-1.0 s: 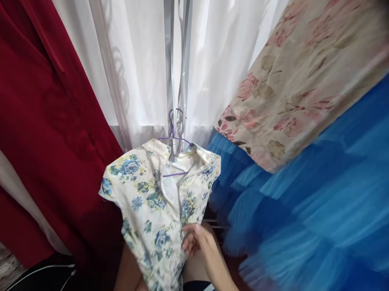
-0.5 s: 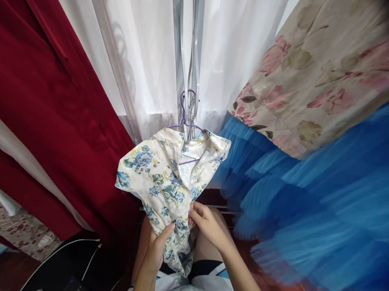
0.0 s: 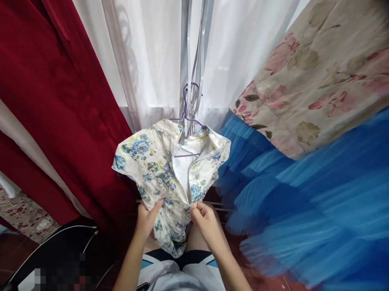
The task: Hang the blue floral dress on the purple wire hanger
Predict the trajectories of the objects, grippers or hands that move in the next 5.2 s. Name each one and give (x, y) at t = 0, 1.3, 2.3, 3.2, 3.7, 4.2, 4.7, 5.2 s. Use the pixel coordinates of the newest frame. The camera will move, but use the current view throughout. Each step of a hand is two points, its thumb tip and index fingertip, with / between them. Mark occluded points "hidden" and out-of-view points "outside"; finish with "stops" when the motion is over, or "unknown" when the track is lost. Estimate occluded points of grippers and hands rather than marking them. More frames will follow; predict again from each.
white dress with blue flowers: (170, 184) (178, 176) (182, 182) (188, 178) (187, 189) (181, 213) (204, 226) (220, 203)
left hand: (160, 202)/(157, 197) (186, 218)/(187, 225) (187, 144)/(193, 142) (132, 148)/(132, 143) (153, 169)/(153, 164) (196, 189)/(202, 188) (189, 227)/(193, 218) (185, 212)/(185, 217)
right hand: (191, 209)/(195, 218) (192, 141)/(190, 148) (193, 149)/(195, 157) (194, 173)/(194, 179) (206, 175)/(203, 182) (191, 199)/(192, 204) (214, 210)/(204, 213) (246, 160)/(243, 169)

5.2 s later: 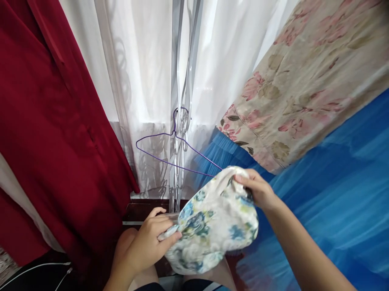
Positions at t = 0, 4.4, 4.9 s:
white dress with blue flowers: (213, 222) (171, 195) (177, 196)
purple wire hanger: (177, 149) (191, 130) (191, 143)
left hand: (179, 236)/(178, 241) (146, 201)/(146, 194) (151, 231)/(150, 226)
right hand: (233, 177)/(231, 186) (222, 167)/(219, 136) (200, 216)/(199, 217)

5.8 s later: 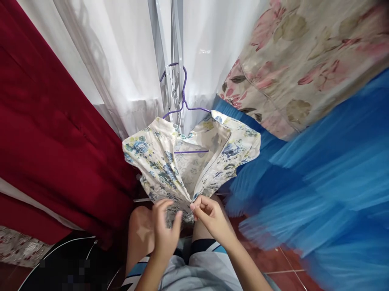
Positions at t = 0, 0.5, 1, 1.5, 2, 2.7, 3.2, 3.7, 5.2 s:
white dress with blue flowers: (185, 170) (185, 167) (191, 171) (191, 164) (199, 171) (206, 161) (203, 217) (193, 217) (188, 181)
left hand: (175, 211)/(170, 203) (186, 208)/(188, 214) (179, 181)/(177, 170) (160, 119)/(162, 119) (153, 160)/(153, 163) (195, 192)/(199, 199) (199, 196)/(197, 174) (158, 217)/(161, 218) (151, 128)/(160, 124)
right hand: (190, 204)/(195, 214) (195, 167)/(196, 176) (194, 135)/(196, 145) (195, 143)/(197, 152) (222, 163)/(221, 170) (217, 142)/(215, 140) (198, 177)/(195, 201) (204, 204)/(209, 203) (238, 140)/(239, 118)

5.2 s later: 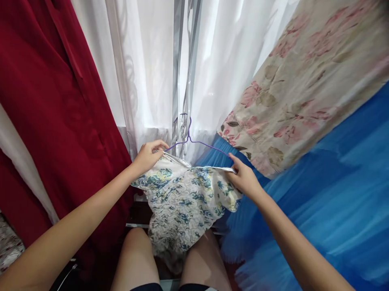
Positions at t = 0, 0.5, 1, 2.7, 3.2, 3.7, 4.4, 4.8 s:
white dress with blue flowers: (184, 202) (188, 204) (182, 200) hidden (160, 202) (160, 205) (163, 199) (169, 190)
purple wire hanger: (190, 146) (190, 146) (190, 146) hidden (172, 147) stops
left hand: (161, 154)/(168, 151) (156, 149)/(157, 155) (157, 155)/(159, 149) unknown

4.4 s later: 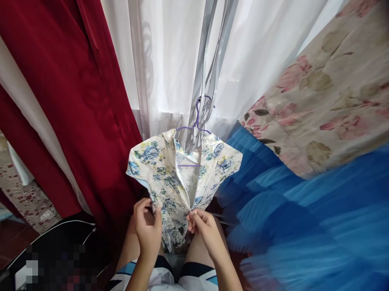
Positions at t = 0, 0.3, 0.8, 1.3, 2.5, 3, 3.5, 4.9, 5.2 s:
white dress with blue flowers: (177, 186) (183, 177) (184, 176) (193, 172) (199, 204) (203, 235) (199, 252) (191, 186) (193, 175)
left hand: (161, 209)/(153, 201) (185, 220)/(190, 221) (185, 213)/(185, 221) (194, 146)/(196, 145) (179, 189)/(182, 194) (217, 237)/(217, 231) (184, 257)/(192, 250) (146, 155)/(151, 155) (147, 129)/(151, 128)
right hand: (189, 211)/(188, 223) (183, 209)/(181, 221) (196, 139)/(190, 144) (200, 149)/(196, 158) (195, 217)/(195, 229) (205, 218)/(199, 219) (228, 282)/(218, 280) (229, 154)/(217, 145) (230, 152)/(220, 147)

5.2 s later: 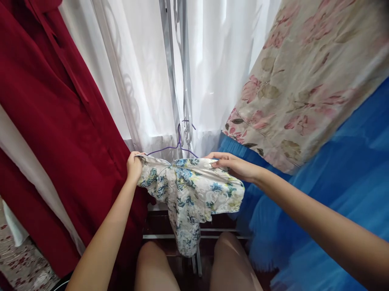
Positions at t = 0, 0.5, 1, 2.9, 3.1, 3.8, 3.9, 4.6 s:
white dress with blue flowers: (190, 194) (199, 203) (178, 241) (183, 209) (185, 208) (198, 195) (199, 196) (197, 205)
purple wire hanger: (178, 150) (181, 147) (143, 175) (194, 152) stops
left hand: (139, 158)/(144, 155) (154, 158)/(155, 154) (150, 154)/(159, 161) unknown
right hand: (214, 167)/(206, 163) (209, 153)/(204, 162) (173, 182)/(169, 182) (194, 221)/(197, 233) (196, 220)/(194, 234) (200, 221)/(200, 239) (200, 210)/(199, 226) (197, 164)/(192, 173)

